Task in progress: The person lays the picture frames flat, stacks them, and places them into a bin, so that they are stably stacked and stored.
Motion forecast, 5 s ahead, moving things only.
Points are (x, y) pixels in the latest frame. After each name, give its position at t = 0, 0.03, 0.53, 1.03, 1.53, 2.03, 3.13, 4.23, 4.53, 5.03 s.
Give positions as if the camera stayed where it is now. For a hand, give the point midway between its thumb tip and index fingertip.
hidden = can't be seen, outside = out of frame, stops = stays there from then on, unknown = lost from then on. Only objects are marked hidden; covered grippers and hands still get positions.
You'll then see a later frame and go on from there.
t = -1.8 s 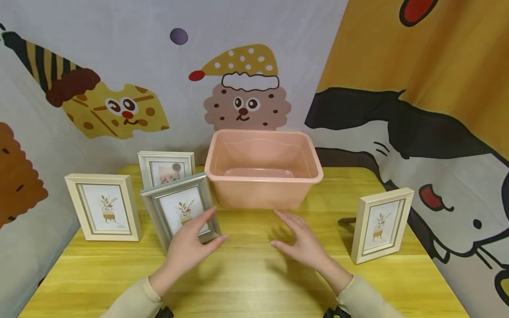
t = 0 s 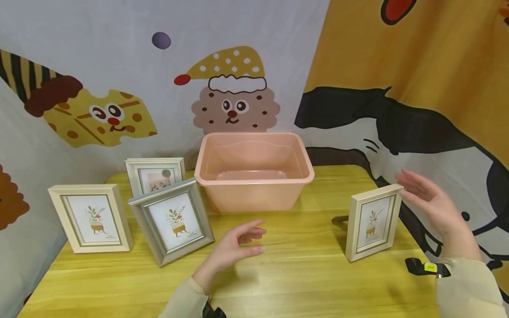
cream wooden picture frame with plant print: (374, 223) (374, 223) (374, 223) (372, 223) (357, 221) (336, 218) (311, 215) (298, 207) (289, 211) (276, 220)
left hand: (265, 235) (265, 235) (276, 237) (284, 237) (286, 230) (282, 218) (274, 223) (262, 224) (250, 217) (238, 207)
right hand: (404, 182) (405, 182) (398, 189) (394, 194) (379, 191) (358, 186) (338, 186) (334, 196) (329, 205) (314, 213)

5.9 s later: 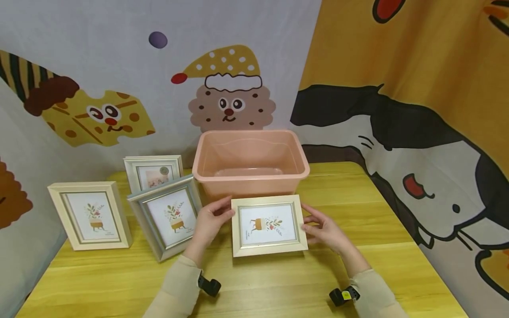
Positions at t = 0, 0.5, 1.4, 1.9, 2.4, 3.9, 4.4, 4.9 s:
left hand: (234, 205) (238, 212) (239, 219) (240, 220) (241, 218) (165, 214) (127, 205) (127, 202)
right hand: (303, 216) (303, 221) (300, 226) (300, 226) (303, 217) (253, 216) (247, 218) (237, 219)

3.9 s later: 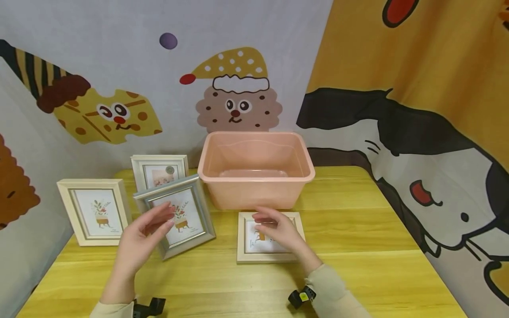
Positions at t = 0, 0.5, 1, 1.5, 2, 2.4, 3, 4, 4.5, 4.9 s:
silver-gray picture frame with plant print: (177, 217) (177, 217) (177, 217) (176, 218) (177, 218) (180, 218) (187, 224) (201, 224) (208, 220) (222, 210)
left hand: (171, 213) (133, 203) (133, 200) (142, 197) (145, 199) (146, 196) (147, 200) (171, 199) (182, 199) (198, 221)
right hand: (257, 218) (251, 219) (241, 220) (236, 221) (235, 216) (232, 213) (224, 220) (226, 212) (240, 204) (263, 194)

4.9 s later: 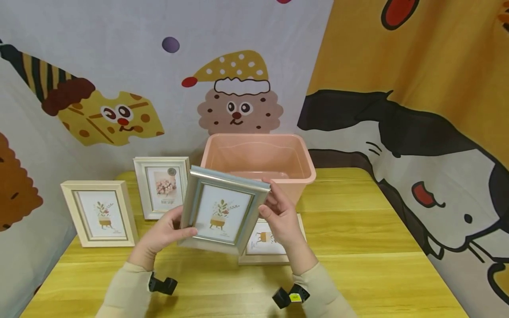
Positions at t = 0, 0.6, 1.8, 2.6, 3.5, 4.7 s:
silver-gray picture frame with plant print: (223, 210) (240, 210) (261, 195) (264, 204) (269, 222) (273, 230)
left hand: (200, 221) (200, 210) (218, 209) (220, 209) (229, 206) (236, 209)
right hand: (263, 194) (284, 191) (308, 186) (308, 197) (306, 209) (307, 222)

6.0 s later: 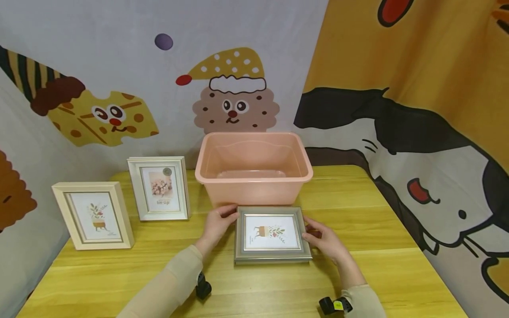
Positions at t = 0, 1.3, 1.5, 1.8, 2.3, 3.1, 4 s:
left hand: (239, 211) (239, 212) (240, 212) (237, 213) (226, 218) (169, 216) (69, 212)
right hand: (305, 227) (305, 226) (305, 226) (306, 224) (290, 217) (254, 223) (228, 225)

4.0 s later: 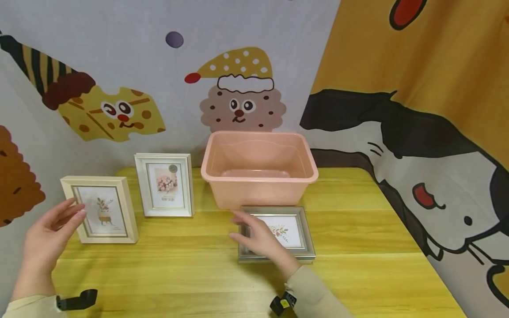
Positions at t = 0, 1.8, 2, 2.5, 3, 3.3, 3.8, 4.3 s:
cream wooden picture frame with plant print: (100, 210) hidden (110, 212) (119, 214) (134, 215) (135, 216) (154, 217) (182, 215)
right hand: (232, 224) (206, 230) (203, 228) (195, 223) (192, 220) (192, 217) (203, 201) (207, 208)

